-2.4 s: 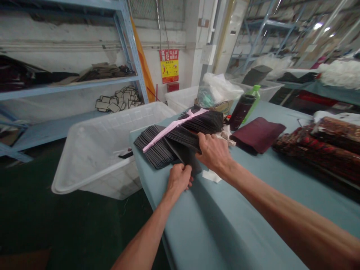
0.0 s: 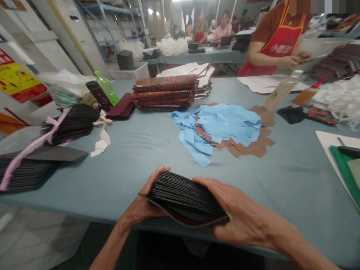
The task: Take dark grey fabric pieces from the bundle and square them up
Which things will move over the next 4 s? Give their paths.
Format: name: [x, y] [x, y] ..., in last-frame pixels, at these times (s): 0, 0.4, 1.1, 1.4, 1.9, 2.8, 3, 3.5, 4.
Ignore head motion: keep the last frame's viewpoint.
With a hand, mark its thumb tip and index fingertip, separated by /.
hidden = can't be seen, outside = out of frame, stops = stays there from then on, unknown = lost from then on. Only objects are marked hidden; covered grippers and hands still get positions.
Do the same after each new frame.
stack of dark grey fabric pieces: [183, 200] [188, 193] [186, 202] [190, 204] [189, 199] [152, 192] [139, 180] [139, 170] [136, 172]
left hand: [171, 210]/[165, 168] [169, 202]/[163, 181] [168, 206]/[162, 180] [170, 212]/[163, 181] [169, 209]/[165, 182] [153, 169]/[152, 169] [150, 156]/[149, 157] [151, 152]/[150, 151] [148, 154]/[151, 145]
right hand: [210, 219]/[188, 183] [220, 231]/[218, 181] [248, 213]/[231, 184] [247, 211]/[225, 185] [217, 222]/[219, 192] [160, 212]/[165, 207] [130, 202]/[137, 204] [129, 187]/[132, 190] [138, 209]/[144, 202]

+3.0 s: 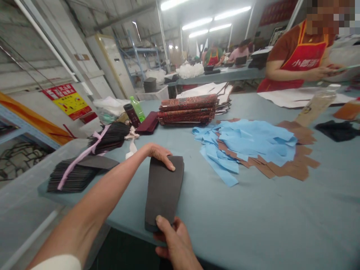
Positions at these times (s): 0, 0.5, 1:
stack of dark grey fabric pieces: [164, 191] [163, 181] [160, 183]
left hand: [174, 168]/[172, 169] [173, 164]/[172, 163] [172, 166]/[173, 157]
right hand: [157, 213]/[162, 217] [154, 197]/[156, 201] [164, 222]/[169, 216]

